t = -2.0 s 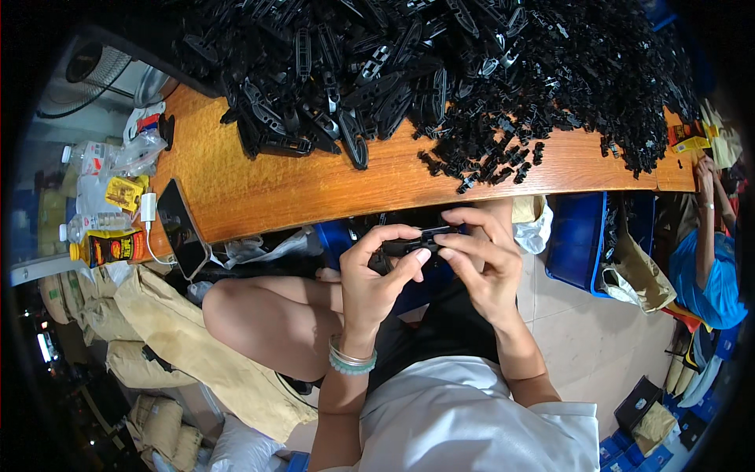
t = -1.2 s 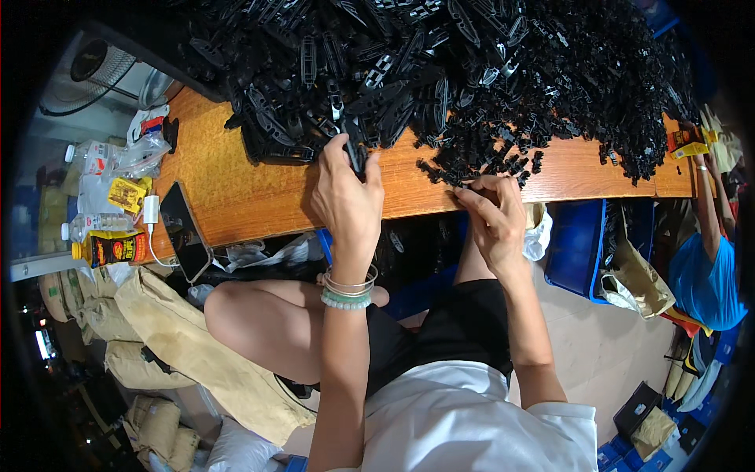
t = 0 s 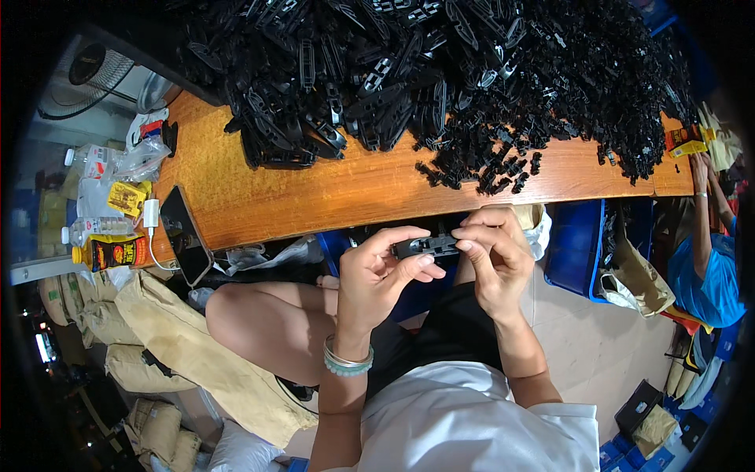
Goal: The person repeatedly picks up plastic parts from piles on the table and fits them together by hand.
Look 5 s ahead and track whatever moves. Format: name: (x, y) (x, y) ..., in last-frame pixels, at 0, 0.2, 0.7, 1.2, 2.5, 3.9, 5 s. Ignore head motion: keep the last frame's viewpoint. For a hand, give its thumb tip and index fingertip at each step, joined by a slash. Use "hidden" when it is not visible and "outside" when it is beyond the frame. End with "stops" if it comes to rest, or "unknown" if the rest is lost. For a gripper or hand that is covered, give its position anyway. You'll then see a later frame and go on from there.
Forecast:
long black plastic shell: hidden hidden hidden (392, 111) (417, 245) hidden hidden
long black plastic shell: hidden hidden hidden hidden (403, 136) (392, 149) (405, 241)
small black plastic clip: hidden hidden (521, 183) (525, 182) (431, 243) hidden hidden
small black plastic clip: hidden hidden hidden hidden (427, 172) (418, 181) (413, 237)
right hand: (456, 242)/(458, 232) (459, 243)/(462, 231) (446, 257)/(450, 233) (520, 192)/(527, 189) (447, 241)/(445, 232) (431, 200)/(430, 184) (441, 242)/(433, 230)

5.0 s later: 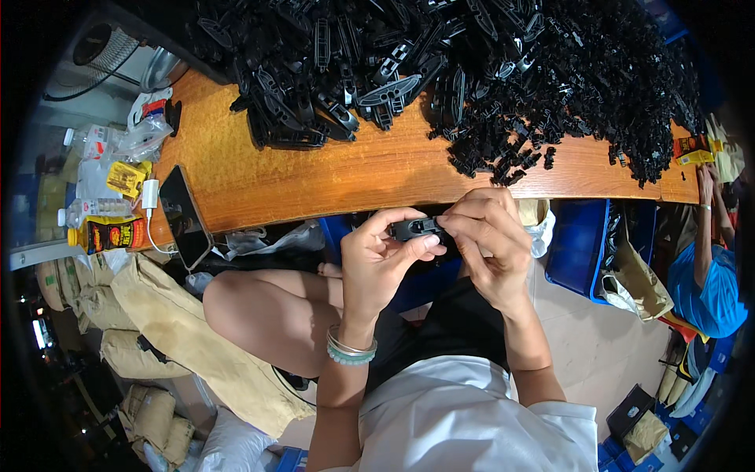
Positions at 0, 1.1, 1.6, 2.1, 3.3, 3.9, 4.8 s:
long black plastic shell: hidden (382, 99) (439, 218) (441, 221) hidden hidden hidden
long black plastic shell: hidden hidden (378, 103) (378, 103) (386, 127) (386, 158) (436, 239)
small black plastic clip: hidden (503, 171) (457, 215) (452, 220) hidden hidden hidden
small black plastic clip: hidden hidden hidden hidden hidden (445, 172) (442, 214)
left hand: (431, 237)/(424, 217) (387, 111)/(374, 100) (438, 233)/(433, 204) (440, 235)/(437, 212) (381, 150)/(365, 141) (388, 172)/(375, 158) (422, 246)/(403, 206)
right hand: (453, 232)/(446, 219) (501, 182)/(509, 176) (470, 223)/(475, 208) (466, 224)/(473, 213) (454, 181)/(453, 160) (462, 180)/(458, 168) (459, 220)/(455, 205)

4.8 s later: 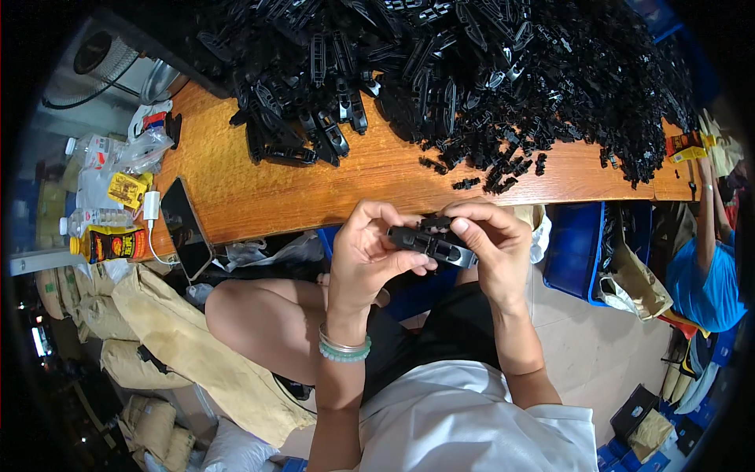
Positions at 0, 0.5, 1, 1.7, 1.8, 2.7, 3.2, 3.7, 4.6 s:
long black plastic shell: (431, 245) (420, 231) (429, 240) hidden hidden hidden hidden hidden hidden
long black plastic shell: hidden hidden hidden (384, 128) (384, 133) (423, 215) (415, 237) (421, 240) hidden
long black plastic shell: hidden hidden hidden (401, 110) (401, 110) (401, 110) (401, 110) (401, 110) (411, 204)
small black plastic clip: (466, 183) (466, 183) (466, 183) (441, 187) (437, 187) (440, 209) (427, 235) (427, 236) hidden
left hand: (418, 253)/(399, 215) (423, 243)/(404, 222) (405, 217)/(408, 221) (393, 156)/(409, 140) (389, 166)/(402, 150) (406, 205)/(419, 195) (420, 250)/(415, 229) (415, 251)/(417, 229) (407, 217)/(404, 192)
right hand: (453, 228)/(450, 213) (451, 235)/(453, 223) (451, 230)/(455, 212) (453, 196)/(451, 183) (450, 198)/(448, 185) (451, 218)/(453, 203) (439, 235)/(442, 220) (434, 246)/(435, 222) (451, 206)/(454, 191)

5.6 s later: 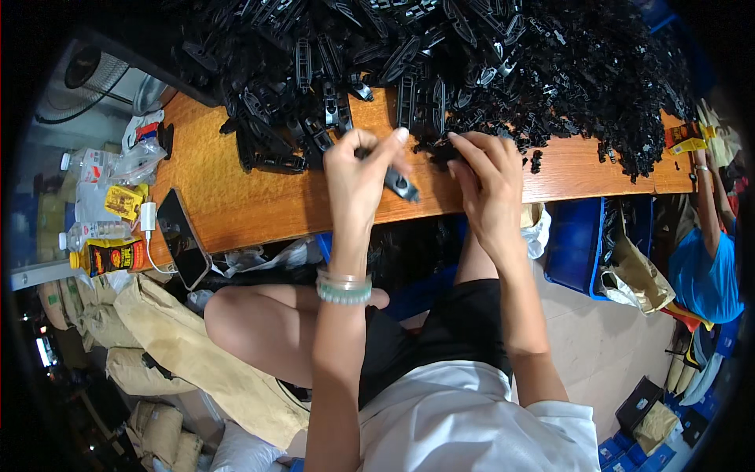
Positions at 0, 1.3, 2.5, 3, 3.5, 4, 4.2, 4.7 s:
long black plastic shell: (405, 105) (418, 230) hidden hidden hidden hidden hidden hidden
long black plastic shell: (438, 106) (438, 106) (426, 103) (411, 213) (416, 223) stops
small black plastic clip: hidden hidden (451, 170) (435, 208) (432, 218) (437, 218) (431, 218) (430, 222)
left hand: (400, 133)/(389, 146) (428, 235)/(410, 207) (433, 112)/(409, 105) (425, 221)/(419, 201) (429, 234)/(428, 210) (429, 233)/(428, 209) (424, 232)/(423, 209) (426, 236)/(428, 215)
right hand: (461, 164)/(459, 143) (450, 217)/(446, 208) (464, 185)/(458, 170) (452, 215)/(460, 204) (458, 224)/(452, 216) (458, 226)/(456, 216) (453, 225)/(448, 216) (451, 234)/(449, 219)

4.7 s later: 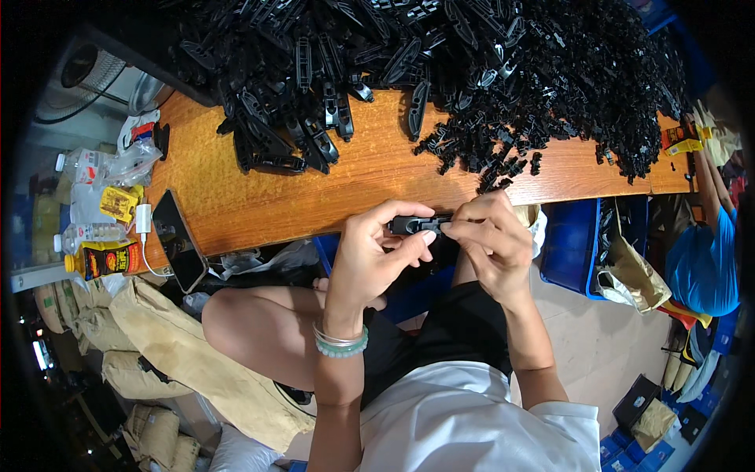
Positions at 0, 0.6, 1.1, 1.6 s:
long black plastic shell: (419, 225) (397, 174) hidden hidden
long black plastic shell: (416, 110) (416, 110) (422, 182) (420, 225)
small black plastic clip: hidden (498, 190) (474, 191) (434, 224)
left hand: (429, 237)/(431, 216) (410, 131)/(395, 118) (437, 202)/(410, 184) (440, 237)/(427, 214)
right hand: (453, 236)/(452, 220) (509, 201)/(511, 187) (478, 206)/(478, 190) (449, 223)/(444, 218)

